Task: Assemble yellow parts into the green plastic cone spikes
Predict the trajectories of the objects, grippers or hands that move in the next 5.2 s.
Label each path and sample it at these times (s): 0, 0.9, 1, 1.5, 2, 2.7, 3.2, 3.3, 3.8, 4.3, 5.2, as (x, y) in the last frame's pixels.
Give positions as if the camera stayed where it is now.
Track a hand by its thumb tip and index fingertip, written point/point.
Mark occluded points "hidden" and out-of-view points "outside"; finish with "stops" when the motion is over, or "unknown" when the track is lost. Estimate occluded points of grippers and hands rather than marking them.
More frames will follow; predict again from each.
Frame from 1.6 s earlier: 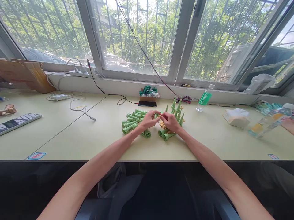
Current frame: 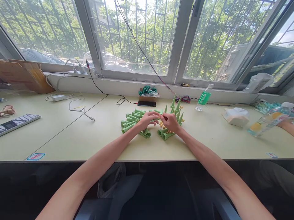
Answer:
right hand: (160, 115)/(165, 122) (160, 115)/(165, 122) (160, 115)/(165, 122) (160, 115)/(165, 122) (160, 115)/(165, 122) (160, 115)/(165, 121) (160, 115)/(165, 121) (160, 115)/(163, 120) (159, 115)/(160, 114) (161, 113)/(162, 115) (172, 106)/(170, 108)

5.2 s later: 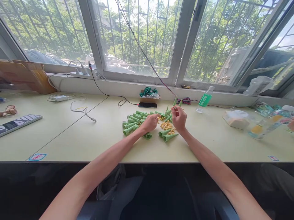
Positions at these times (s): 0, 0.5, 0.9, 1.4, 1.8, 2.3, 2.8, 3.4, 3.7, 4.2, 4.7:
green plastic cone spike: (164, 117) (164, 117) (164, 117) (164, 117) (166, 113) (162, 112) (160, 114) (156, 114) (154, 112) (155, 116) (156, 118)
left hand: (157, 119)/(162, 118) (156, 118)/(160, 119) (157, 118)/(161, 119) (160, 116)/(161, 112) (164, 114)/(165, 114) (165, 112)/(162, 115) (162, 115)/(160, 118) (161, 114)/(159, 117) (158, 113)/(155, 116) (157, 116)/(155, 120) (157, 119)/(156, 123)
right hand: (173, 108)/(171, 109) (168, 111)/(167, 114) (167, 112)/(166, 114) (170, 109)/(168, 111) (171, 109)/(169, 110) (170, 109)/(168, 110) (169, 111)/(167, 112) (169, 110)/(168, 108) (167, 112)/(166, 110) (164, 113)/(161, 113) (161, 113)/(160, 111)

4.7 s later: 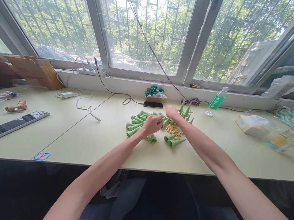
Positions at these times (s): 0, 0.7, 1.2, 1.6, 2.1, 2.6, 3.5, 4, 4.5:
left hand: (163, 121)/(161, 124) (163, 120)/(158, 124) (164, 118)/(159, 123) (165, 115)/(162, 122) (165, 114)/(164, 119) (161, 110)/(161, 115) (167, 117)/(162, 122) (165, 116)/(161, 121) (163, 117)/(163, 118)
right hand: (166, 113)/(166, 111) (171, 116)/(176, 101) (170, 116)/(173, 102) (171, 120)/(169, 120) (168, 125)/(168, 127) (166, 129)/(165, 129) (167, 129)/(166, 127) (166, 129)/(164, 128) (166, 124)/(166, 127)

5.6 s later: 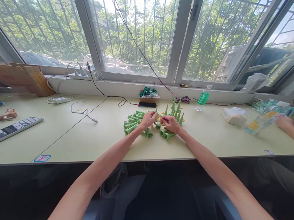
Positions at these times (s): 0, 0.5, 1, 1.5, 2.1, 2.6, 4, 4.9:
right hand: (161, 119)/(161, 123) (162, 116)/(161, 118) (163, 116)/(160, 116) (162, 116)/(160, 116) (163, 115)/(161, 116) (162, 115)/(161, 116) (162, 115)/(162, 119) (162, 116)/(162, 119)

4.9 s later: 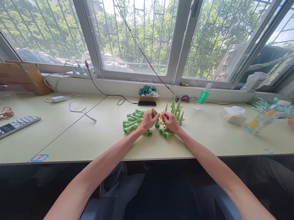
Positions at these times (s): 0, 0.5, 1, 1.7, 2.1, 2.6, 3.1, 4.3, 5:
green plastic cone spike: (154, 112) (152, 111) (159, 114) (161, 114) (161, 114) (161, 114) (162, 115) (162, 113) (163, 116)
left hand: (161, 114)/(157, 116) (160, 111)/(156, 114) (158, 108)/(156, 112) (158, 109)/(157, 114) (159, 110)/(157, 114) (158, 111)/(158, 116) (159, 112)/(158, 117) (160, 111)/(158, 116) (163, 114)/(161, 116)
right hand: (161, 115)/(161, 118) (161, 115)/(161, 113) (159, 116)/(160, 113) (162, 115)/(160, 111) (162, 116)/(160, 110) (162, 116)/(160, 110) (162, 116)/(160, 111) (163, 114)/(162, 110) (165, 111)/(163, 110)

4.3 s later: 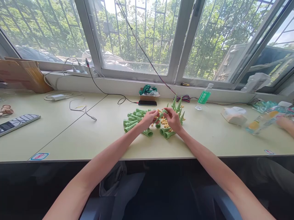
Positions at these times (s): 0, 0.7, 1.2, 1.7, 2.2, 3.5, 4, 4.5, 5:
green plastic cone spike: (162, 113) (163, 116) (165, 119) (166, 119) (166, 118) (164, 112) (164, 114) (165, 115) (164, 112)
left hand: (161, 111)/(158, 115) (164, 114)/(162, 115) (164, 117)/(161, 118) (162, 117)/(162, 119) (164, 119)/(163, 119) (165, 118)/(161, 120) (162, 119)/(161, 121) (162, 119)/(162, 120) (162, 114)/(159, 117)
right hand: (164, 113)/(163, 109) (166, 111)/(164, 110) (165, 112)/(164, 111) (165, 112)/(165, 116) (167, 110)/(165, 115) (166, 111)/(168, 119) (165, 112)/(165, 117) (166, 112)/(166, 112) (164, 113)/(163, 111)

